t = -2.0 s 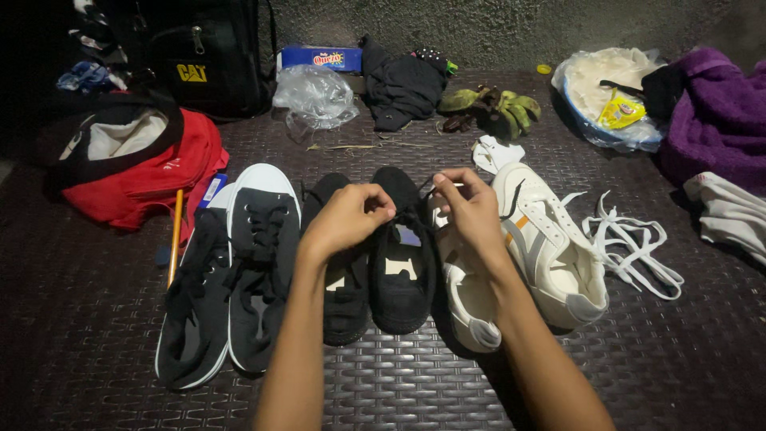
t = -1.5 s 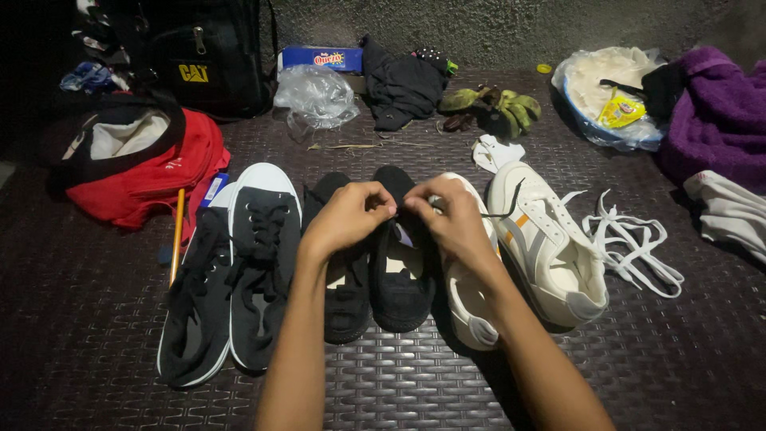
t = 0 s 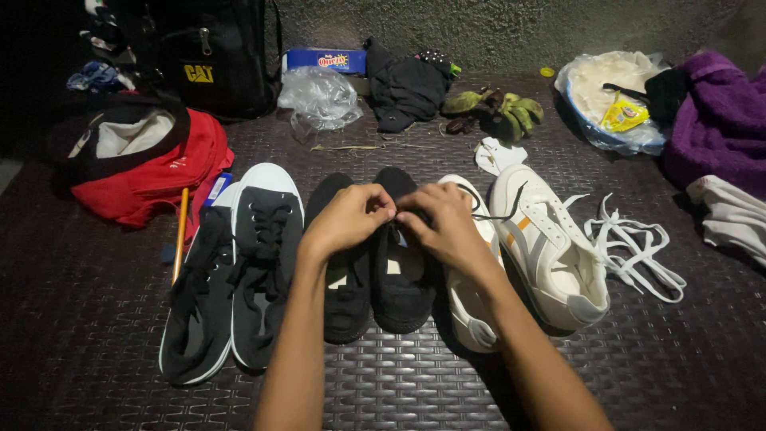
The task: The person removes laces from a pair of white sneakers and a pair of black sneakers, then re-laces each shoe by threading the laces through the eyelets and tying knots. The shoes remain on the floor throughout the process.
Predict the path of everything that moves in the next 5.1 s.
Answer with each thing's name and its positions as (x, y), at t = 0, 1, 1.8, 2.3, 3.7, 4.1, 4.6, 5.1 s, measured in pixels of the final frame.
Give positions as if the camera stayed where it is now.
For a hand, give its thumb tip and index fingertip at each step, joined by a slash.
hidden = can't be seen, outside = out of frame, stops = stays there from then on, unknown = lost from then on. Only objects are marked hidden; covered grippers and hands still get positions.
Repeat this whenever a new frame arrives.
black shoelace: (405, 210) (417, 212) (407, 212) (410, 213) (389, 201) (380, 202) (388, 212) (418, 214)
left hand: (393, 212)/(388, 209) (396, 241)/(406, 226) (387, 203)/(381, 197) (397, 208)/(399, 200) (362, 167)/(361, 165) (316, 142)/(347, 161) (360, 170)/(355, 149) (402, 223)/(403, 213)
right hand: (402, 220)/(400, 201) (432, 238)/(426, 224) (418, 240)/(429, 223) (421, 239)/(429, 222) (423, 236)/(433, 223) (426, 236)/(433, 226) (428, 235)/(433, 223) (441, 230)/(443, 222)

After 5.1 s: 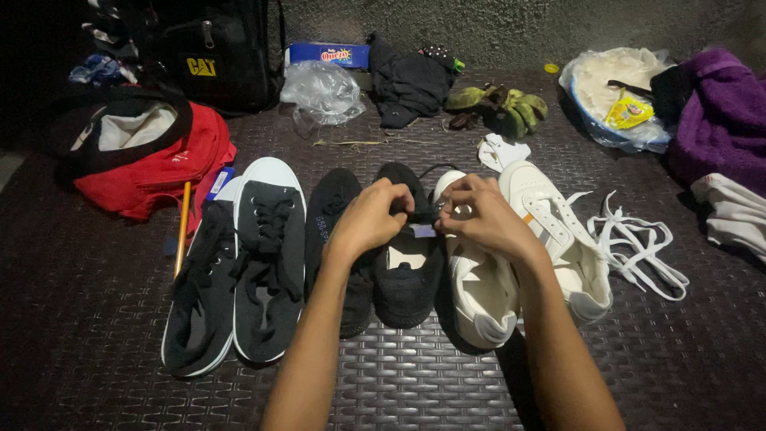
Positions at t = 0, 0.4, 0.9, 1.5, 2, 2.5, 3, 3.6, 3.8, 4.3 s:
black shoelace: (421, 211) (410, 208) (412, 206) (399, 199) (402, 198) (389, 187) (383, 183) (380, 178) (373, 180) (359, 199)
left hand: (406, 219)/(406, 209) (411, 197)/(398, 192) (405, 188)/(404, 180) (391, 174)/(378, 176) (390, 172)/(379, 173) (370, 151)/(368, 163) (367, 160)/(359, 158) (356, 147)/(338, 147) (317, 135)/(336, 157) (312, 163)/(289, 137)
right hand: (444, 226)/(447, 219) (446, 232)/(450, 223) (448, 231)/(448, 222) (446, 229)/(449, 222) (446, 228)/(447, 220) (446, 228)/(448, 221) (448, 229)/(450, 219) (442, 229)/(451, 200) (442, 230)/(451, 201) (443, 230)/(448, 217)

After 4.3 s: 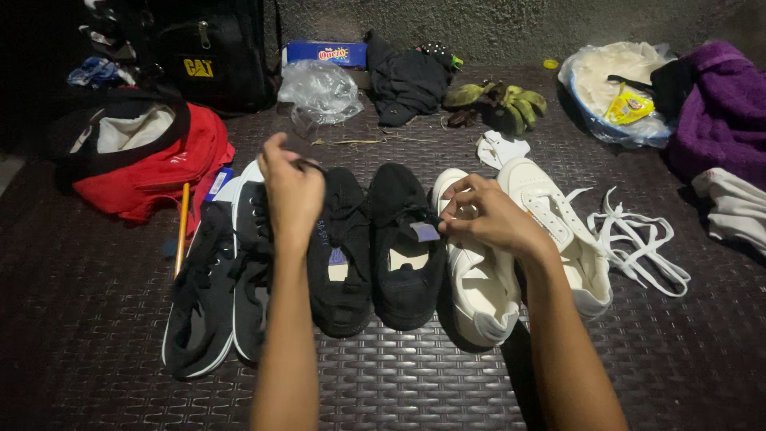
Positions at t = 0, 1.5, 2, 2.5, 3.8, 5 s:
black shoelace: (359, 198) (409, 207) (409, 204) (421, 200) (409, 207) (412, 209)
left hand: (312, 162)/(288, 137) (403, 209)/(400, 201) (396, 209)/(392, 202) (397, 212)/(395, 213) (404, 225)/(394, 216) (413, 234)/(388, 206)
right hand: (443, 228)/(449, 215) (413, 215)/(419, 203) (415, 210)/(420, 197) (433, 184)/(439, 181) (416, 221)/(411, 206) (426, 221)/(424, 206)

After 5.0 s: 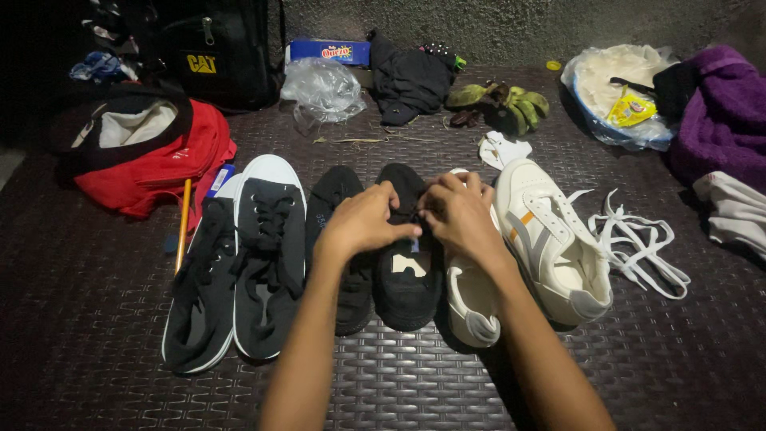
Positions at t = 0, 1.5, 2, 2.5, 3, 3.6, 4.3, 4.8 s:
black shoelace: (413, 208) (452, 204) (421, 205) (411, 207) (410, 205) (418, 202) (413, 204) (418, 194)
left hand: (414, 234)/(389, 205) (395, 221)/(385, 217) (413, 206)/(399, 203) (400, 209)/(399, 206) (397, 201)/(394, 197) (392, 202)/(389, 198) stops
right hand: (427, 221)/(425, 206) (471, 170)/(477, 166) (429, 200)/(438, 199) (418, 211)/(415, 197) (412, 216)/(417, 193) (422, 201)/(428, 195) (415, 201)/(418, 192) (428, 188)/(433, 164)

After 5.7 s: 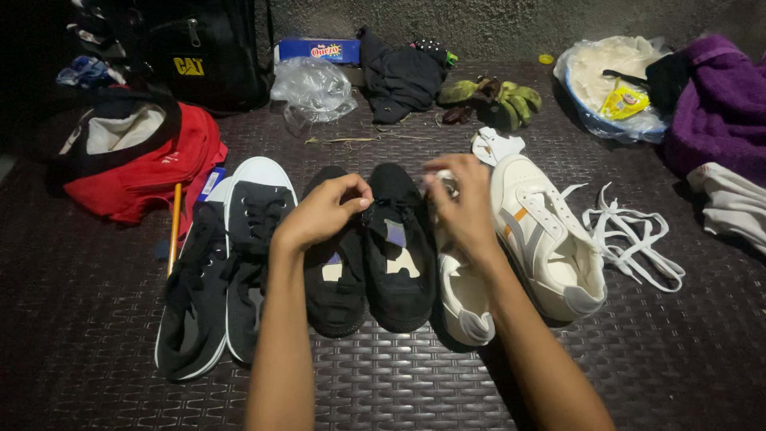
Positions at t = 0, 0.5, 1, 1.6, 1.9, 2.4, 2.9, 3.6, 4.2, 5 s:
black shoelace: (419, 196) (414, 195) (455, 193) (414, 195) (400, 204) (446, 190) (411, 202) (408, 206) (399, 204) (405, 209)
left hand: (369, 204)/(366, 200) (373, 204)/(372, 202) (373, 203)/(370, 200) (373, 204)/(370, 201) (375, 204)/(373, 200) (375, 198)/(372, 192) (394, 212)/(392, 208) (393, 225)/(392, 214) (377, 192)/(373, 187) (398, 209)/(399, 198)
right hand: (428, 179)/(429, 168) (415, 187)/(420, 182) (487, 154)/(491, 149) (416, 190)/(415, 186) (398, 210)/(400, 194) (460, 159)/(467, 145) (411, 227)/(425, 217) stops

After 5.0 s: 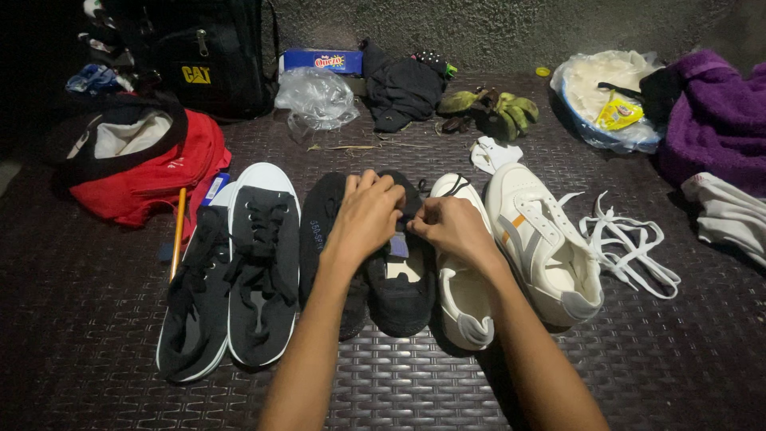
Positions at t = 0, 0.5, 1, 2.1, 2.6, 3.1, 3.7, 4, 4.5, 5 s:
black shoelace: (406, 213) (378, 198) (405, 213) (392, 210) (408, 215) (424, 197) (461, 187) (479, 181) (511, 184) (514, 185)
left hand: (398, 213)/(400, 203) (345, 167)/(336, 165) (397, 211)/(398, 202) (380, 206)/(363, 213) (378, 221)/(369, 222) (370, 220)/(366, 224) (371, 219)/(364, 222) (370, 219)/(366, 222) (369, 219)/(365, 221) (383, 200)/(369, 201)
right hand: (411, 226)/(422, 221) (412, 225)/(423, 223) (412, 225)/(423, 220) (444, 182)/(441, 180) (422, 227)/(428, 213) (455, 192)/(460, 189) (524, 171)/(531, 168) (555, 158)/(557, 158) (647, 149)/(640, 150) (669, 150)/(661, 147)

